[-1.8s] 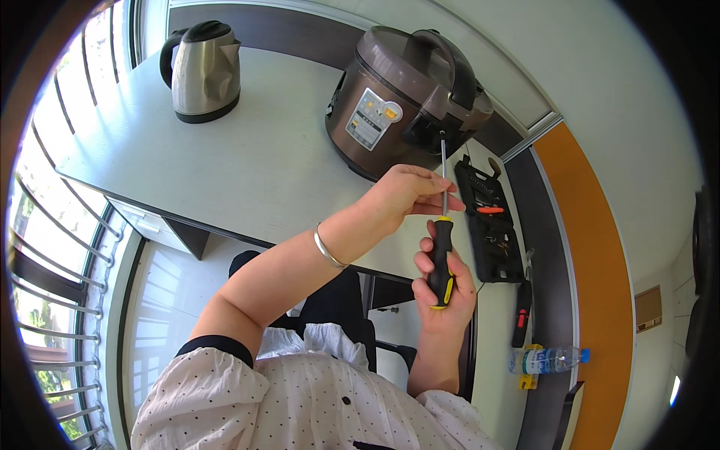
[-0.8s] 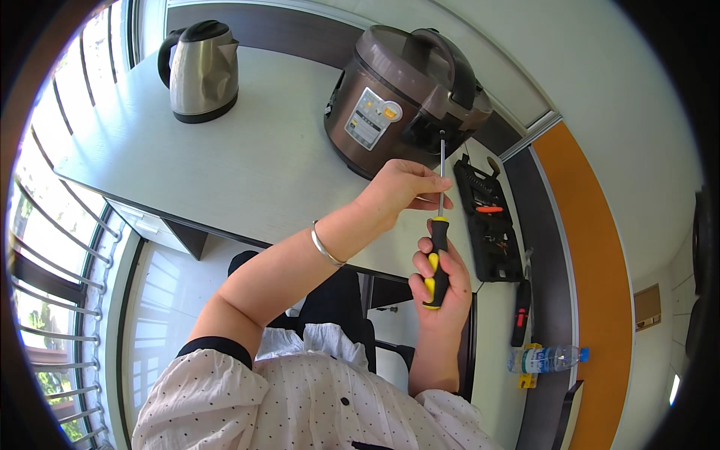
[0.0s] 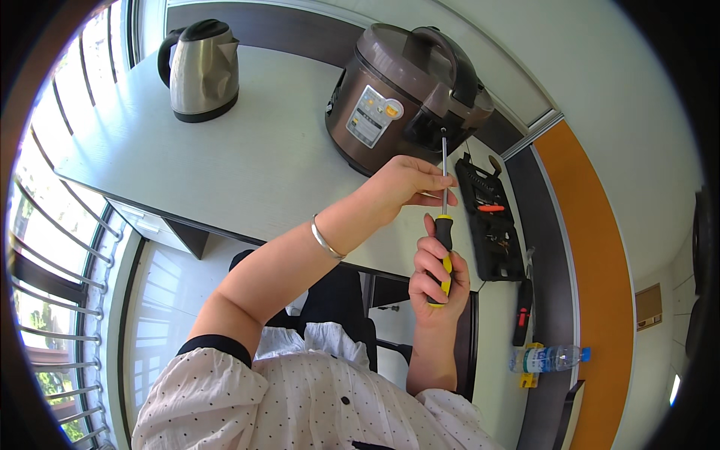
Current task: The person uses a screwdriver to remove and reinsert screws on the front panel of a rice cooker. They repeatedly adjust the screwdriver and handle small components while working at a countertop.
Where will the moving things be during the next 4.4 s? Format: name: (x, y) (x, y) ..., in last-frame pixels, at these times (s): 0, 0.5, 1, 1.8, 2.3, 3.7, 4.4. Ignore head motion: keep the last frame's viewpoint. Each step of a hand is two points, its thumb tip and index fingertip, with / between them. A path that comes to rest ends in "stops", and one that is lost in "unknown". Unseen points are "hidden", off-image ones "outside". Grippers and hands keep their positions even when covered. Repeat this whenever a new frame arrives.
black and yellow screwdriver: (443, 222) (441, 219) (433, 220) (437, 219) (421, 216) (407, 238) (408, 261)
left hand: (450, 177)/(450, 185) (447, 176)/(444, 183) (444, 176)/(441, 182) (448, 173)/(442, 181) (435, 169)/(428, 176) (392, 155)/(406, 168) (348, 195)/(355, 198)
right hand: (453, 252)/(426, 220) (450, 246)/(430, 218) (425, 243)/(423, 223) (448, 246)/(423, 219) (414, 243)/(409, 226) (399, 259)/(403, 233) (399, 285)/(416, 263)

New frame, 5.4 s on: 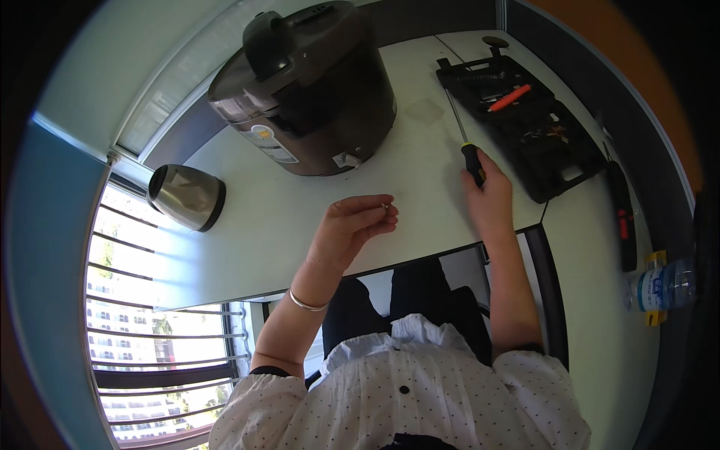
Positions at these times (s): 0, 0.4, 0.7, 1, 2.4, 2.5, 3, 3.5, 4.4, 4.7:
black and yellow screwdriver: (468, 148) (465, 149) (463, 157) (459, 161) (459, 160) (460, 162) (459, 167) (459, 169) (456, 119) (455, 121)
left hand: (377, 208)/(388, 199) (427, 176)/(432, 170) (481, 141)/(482, 135) (503, 127)/(507, 123) (524, 126)/(527, 124) (526, 128)/(529, 125) (530, 129)/(531, 128) (535, 133)/(537, 131) stops
right hand: (466, 172)/(478, 152) (460, 173)/(473, 154) (457, 179)/(471, 154) (453, 181)/(469, 155) (454, 181)/(469, 156) (454, 180)/(469, 157) (453, 181)/(463, 168) (453, 181)/(465, 165) (452, 181)/(463, 170) (452, 180)/(462, 170)

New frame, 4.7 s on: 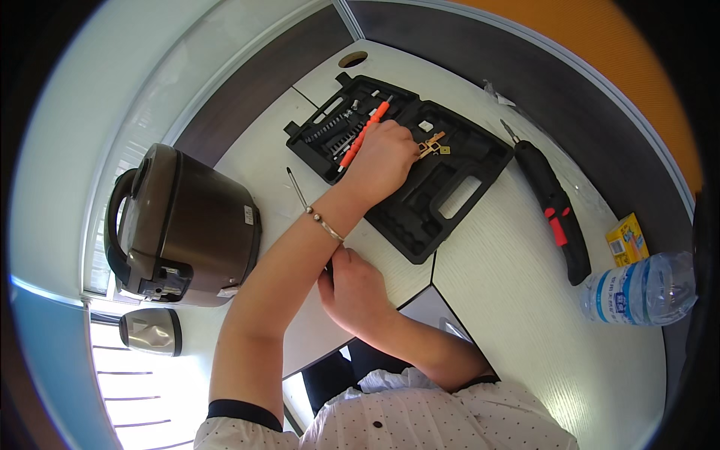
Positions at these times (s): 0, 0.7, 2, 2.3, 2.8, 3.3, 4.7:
black and yellow screwdriver: (305, 205) (327, 233) (334, 224) (335, 225) (335, 226) (339, 223) (278, 319)
small silver screw: hidden (248, 251) hidden hidden hidden hidden (171, 275)
left hand: (412, 156)/(415, 154) (242, 260)/(243, 248) (173, 282)/(166, 284) (171, 281)/(164, 287) (177, 275)/(162, 285) (174, 273)/(151, 286) (174, 278)/(164, 279)
right hand: (324, 271)/(333, 253) (330, 263)/(338, 230) (341, 254)/(345, 224) (341, 255)/(346, 224) (341, 254)/(348, 224) (344, 251)/(350, 223) (299, 352)/(286, 318)

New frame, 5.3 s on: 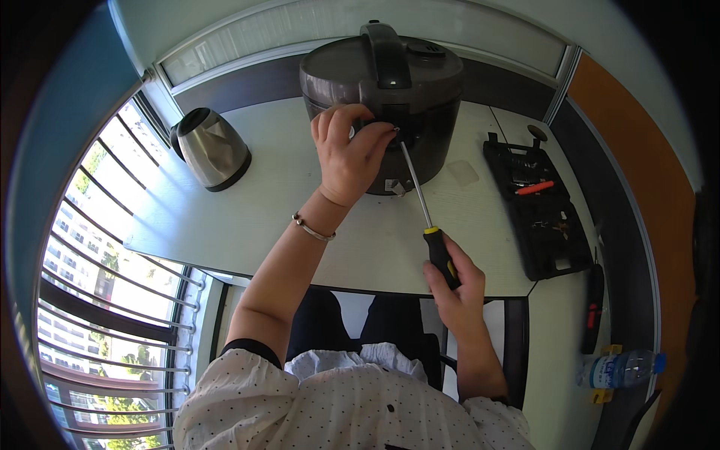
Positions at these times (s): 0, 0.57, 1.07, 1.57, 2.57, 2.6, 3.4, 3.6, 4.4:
black and yellow screwdriver: (432, 233) (430, 231) (412, 230) (410, 232) (410, 229) (406, 229) (418, 225) (423, 228) (437, 228)
left hand: (387, 134)/(387, 126) (386, 135)/(387, 127) (378, 133)/(382, 125) (375, 155)/(370, 141) (397, 200)/(411, 203) (397, 199)/(412, 202) (405, 186)/(425, 194) (411, 190)/(426, 194) (422, 187)/(437, 191)
right hand: (427, 267)/(437, 235) (425, 266)/(434, 234) (411, 268)/(411, 238) (420, 263)/(400, 243) (407, 271)/(405, 251) (402, 272)/(404, 250) (433, 263)/(408, 240) (439, 263)/(406, 239) (425, 267)/(443, 232)

